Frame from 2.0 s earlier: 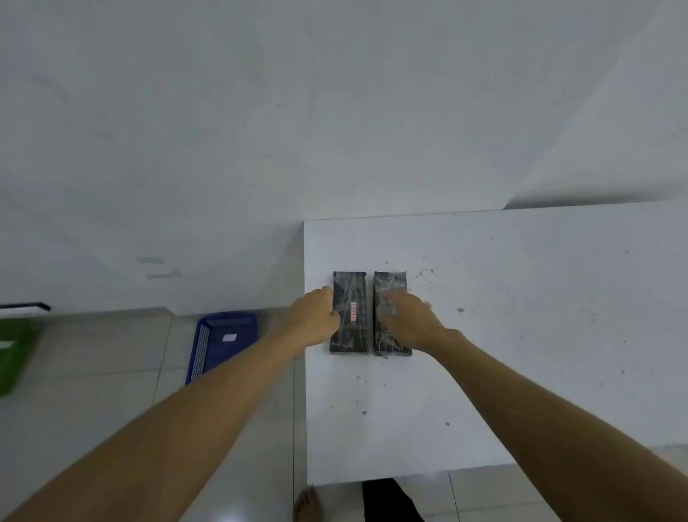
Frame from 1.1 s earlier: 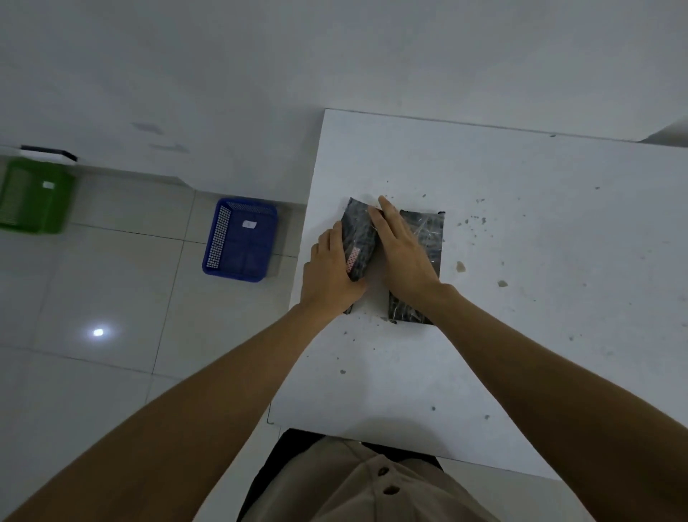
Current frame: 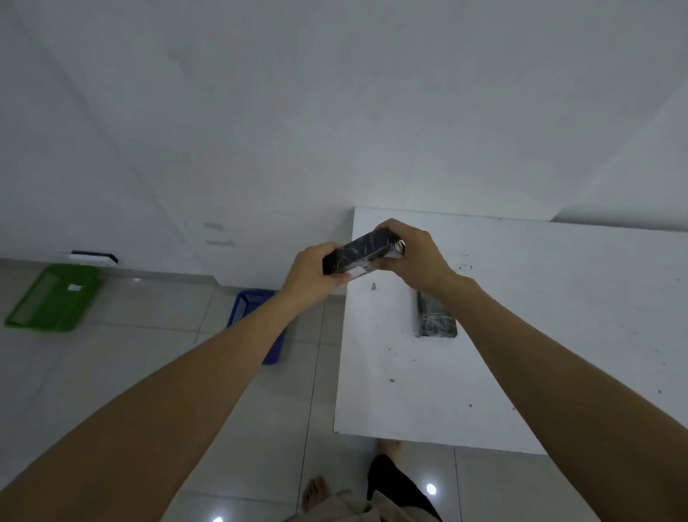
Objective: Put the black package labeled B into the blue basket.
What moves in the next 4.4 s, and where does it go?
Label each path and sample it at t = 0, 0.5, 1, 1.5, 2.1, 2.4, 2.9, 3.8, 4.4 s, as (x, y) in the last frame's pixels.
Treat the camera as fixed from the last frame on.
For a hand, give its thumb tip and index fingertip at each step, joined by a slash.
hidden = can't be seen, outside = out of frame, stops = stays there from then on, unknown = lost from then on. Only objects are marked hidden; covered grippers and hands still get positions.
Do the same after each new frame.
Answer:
black package labeled B: (362, 253) (349, 226) (351, 225) (332, 189) (298, 199) (257, 218) (160, 238) (178, 286) (237, 312)
left hand: (350, 277)/(348, 253) (344, 242)/(335, 222) (331, 195)/(319, 147) (283, 163)/(281, 162) (291, 180)/(255, 172) (242, 197)/(219, 195) (81, 248)/(86, 219) (114, 264)/(134, 268) (202, 291)/(210, 298)
right hand: (372, 265)/(377, 240) (359, 215)/(387, 190) (350, 206)/(349, 170) (340, 217)/(370, 163) (325, 233)/(328, 159) (284, 247)/(287, 182) (188, 266)/(188, 212) (192, 302)/(203, 272) (245, 324)/(252, 306)

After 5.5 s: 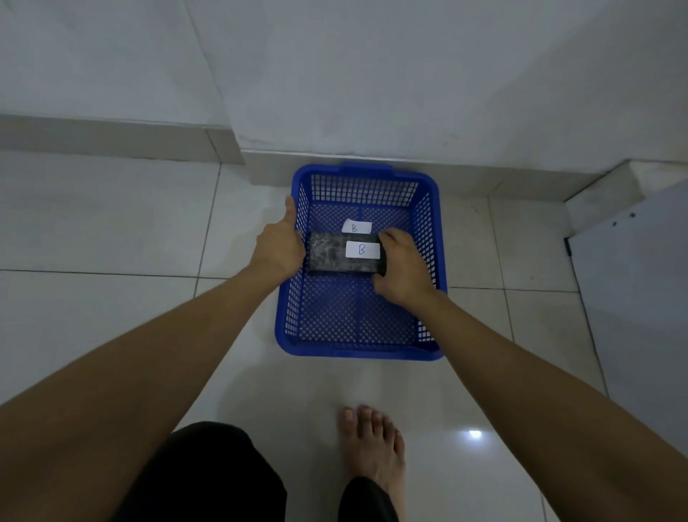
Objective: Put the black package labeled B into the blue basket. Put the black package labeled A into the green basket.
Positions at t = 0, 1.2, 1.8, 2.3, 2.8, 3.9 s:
black package labeled B: (346, 254) (364, 252) stops

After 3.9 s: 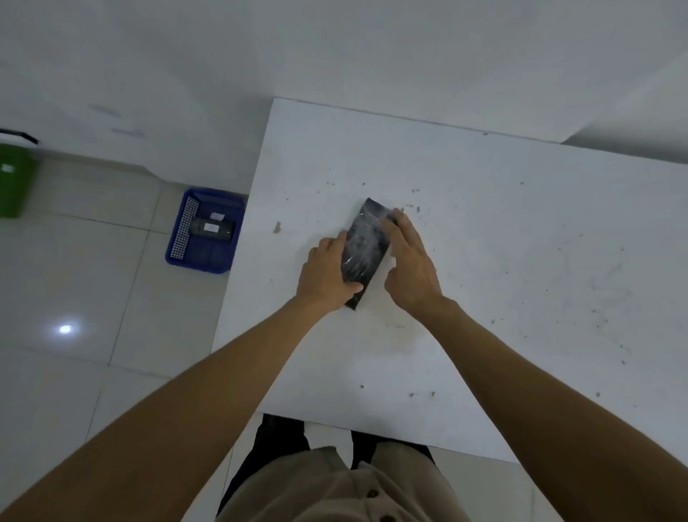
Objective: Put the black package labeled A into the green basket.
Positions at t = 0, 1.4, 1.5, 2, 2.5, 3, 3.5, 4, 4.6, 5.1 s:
black package labeled A: (364, 252) (313, 247) (292, 264) (156, 323) hidden hidden outside outside outside outside
left hand: (363, 287)/(341, 232) (254, 259)/(257, 225) (228, 271)/(234, 234) (14, 354)/(65, 288) unknown
right hand: (399, 271)/(388, 219) (354, 274)/(362, 249) (333, 292)/(350, 260) (126, 426)/(259, 300) unknown

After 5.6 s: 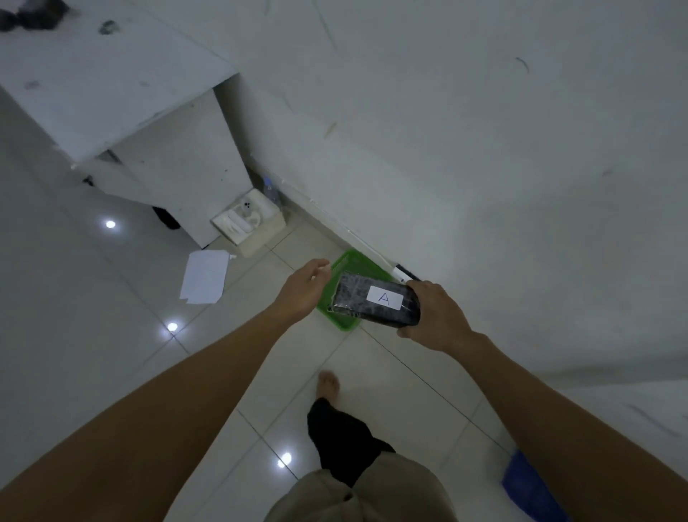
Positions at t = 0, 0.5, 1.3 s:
black package labeled A: (375, 300) (341, 255) (339, 285)
left hand: (327, 267)/(330, 263) (308, 220)/(312, 221) (326, 264)/(330, 259)
right hand: (395, 333)/(406, 288) (348, 280)/(369, 252) (340, 299)/(354, 285)

